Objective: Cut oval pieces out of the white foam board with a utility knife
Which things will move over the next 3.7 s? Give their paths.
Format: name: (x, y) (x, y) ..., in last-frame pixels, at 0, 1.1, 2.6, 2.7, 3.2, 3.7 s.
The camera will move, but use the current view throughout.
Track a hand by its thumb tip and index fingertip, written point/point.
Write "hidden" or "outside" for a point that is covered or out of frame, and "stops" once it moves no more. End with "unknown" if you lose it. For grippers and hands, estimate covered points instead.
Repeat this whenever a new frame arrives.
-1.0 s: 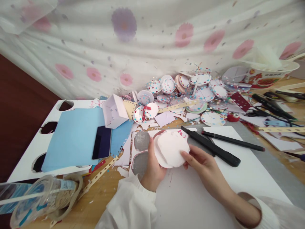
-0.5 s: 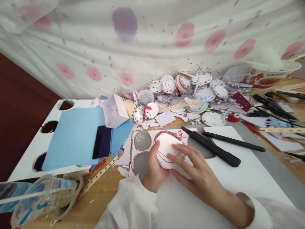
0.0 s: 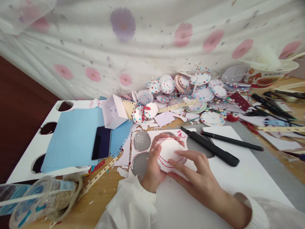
white foam oval with red pen outlines: (171, 156) (174, 145) (169, 151) (169, 152) (171, 150) (169, 157)
left hand: (159, 144)/(167, 138) (158, 135)/(165, 129) (163, 144)/(166, 131) (166, 149)/(168, 133) (181, 157)/(175, 138) (168, 156)/(174, 142)
right hand: (176, 168)/(171, 163) (184, 152)/(182, 147) (186, 160)/(175, 158) (184, 161)/(175, 156) (174, 167)/(172, 152) (188, 157)/(187, 149)

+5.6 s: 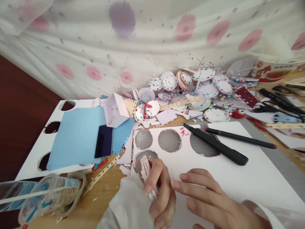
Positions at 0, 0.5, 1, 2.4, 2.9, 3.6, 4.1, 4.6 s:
white foam oval with red pen outlines: hidden hidden (153, 179) (184, 162) stops
plain white foam oval: hidden hidden (151, 181) (169, 150) (157, 166) (167, 148) (168, 149) (173, 150)
blue hot glue gun: hidden hidden hidden hidden hidden (220, 135) (222, 146) (217, 148)
right hand: (194, 228)/(188, 201) (193, 228)/(177, 215) (193, 213)/(182, 193) unknown

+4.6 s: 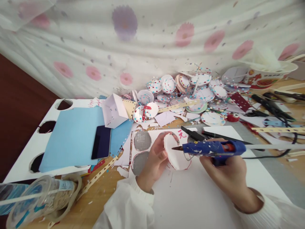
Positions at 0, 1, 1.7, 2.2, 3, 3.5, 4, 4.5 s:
plain white foam oval: (173, 151) (173, 152) (172, 153) (172, 153) (169, 151) (168, 150) (166, 148) (165, 149)
blue hot glue gun: (214, 150) (212, 153) (212, 154) (211, 154) (210, 155) (208, 155) (206, 156) (206, 157)
left hand: (167, 151)/(171, 133) (167, 152)/(172, 135) (166, 151)/(172, 135) (164, 150)/(171, 134) (160, 148)/(168, 132) (156, 145)/(166, 131) (153, 142)/(164, 131) (150, 142)/(164, 130)
right hand: (202, 153)/(205, 146) (201, 154)/(203, 149) (203, 154)/(203, 149) (203, 154)/(203, 150) (203, 155)/(202, 150) (203, 156)/(202, 152) (204, 156)/(201, 155) (203, 157)/(201, 157)

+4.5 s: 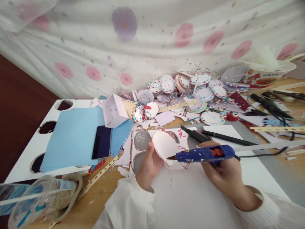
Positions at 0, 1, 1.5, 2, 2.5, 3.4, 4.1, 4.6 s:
plain white foam oval: (165, 148) (161, 146) (159, 146) (158, 146) (157, 146) (157, 146) (157, 147) (159, 148)
blue hot glue gun: (205, 156) (202, 156) (202, 156) (201, 155) (201, 153) (203, 149) (205, 147) (205, 147)
left hand: (150, 140)/(164, 130) (144, 138)/(161, 130) (141, 137)/(160, 130) (139, 135)/(160, 131) (139, 135)/(156, 131) (139, 135)/(157, 130) (140, 134)/(159, 132) (142, 135)/(161, 134)
right hand: (203, 155)/(201, 155) (205, 156)/(199, 154) (204, 155)/(200, 154) (205, 157)/(200, 155) (207, 154)/(202, 151) (209, 153)/(206, 147) (210, 152)/(210, 148) (211, 152)/(209, 144)

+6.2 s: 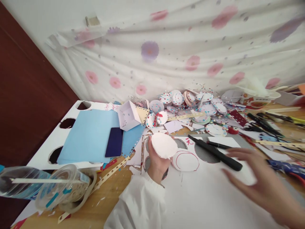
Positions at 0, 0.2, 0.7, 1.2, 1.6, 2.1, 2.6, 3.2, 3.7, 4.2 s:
white foam oval with red pen outlines: (186, 161) (182, 158) (200, 146) (191, 156) (193, 158) (194, 147) (195, 146) (190, 155) (187, 156) (187, 156)
plain white foam oval: (164, 145) (162, 145) (166, 146) (171, 148) (170, 148) (171, 151) (175, 150) (180, 148) (185, 153) (185, 154)
left hand: (149, 136)/(162, 133) (147, 136)/(161, 132) (151, 135)/(166, 133) (158, 134)/(173, 137) (154, 135)/(171, 136) (158, 135)/(173, 137) unknown

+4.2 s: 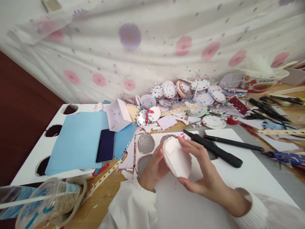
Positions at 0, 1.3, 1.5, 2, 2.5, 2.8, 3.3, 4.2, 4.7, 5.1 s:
white foam oval with red pen outlines: (178, 158) (183, 159) (183, 159) (183, 149) (176, 147) (179, 153) (179, 152) (182, 147) (171, 156) (172, 159)
plain white foam oval: (174, 158) (182, 164) (182, 163) (183, 152) (174, 148) (177, 155) (177, 154) (181, 149) (173, 154) (176, 158)
left hand: (162, 149)/(175, 138) (180, 155)/(174, 156) (180, 156)/(173, 157) (179, 152)/(177, 147) (178, 156)/(180, 144) (183, 157)/(178, 149) (182, 156)/(176, 148) (182, 155)/(174, 140) (170, 156)/(179, 143) unknown
right hand: (178, 175)/(182, 151) (186, 158)/(185, 158) (186, 158)/(185, 158) (190, 149)/(187, 145) (196, 157)/(183, 150) (189, 150)/(186, 144) (188, 151)/(188, 148) (191, 153)/(191, 151) (182, 178)/(175, 154) (184, 180)/(175, 156)

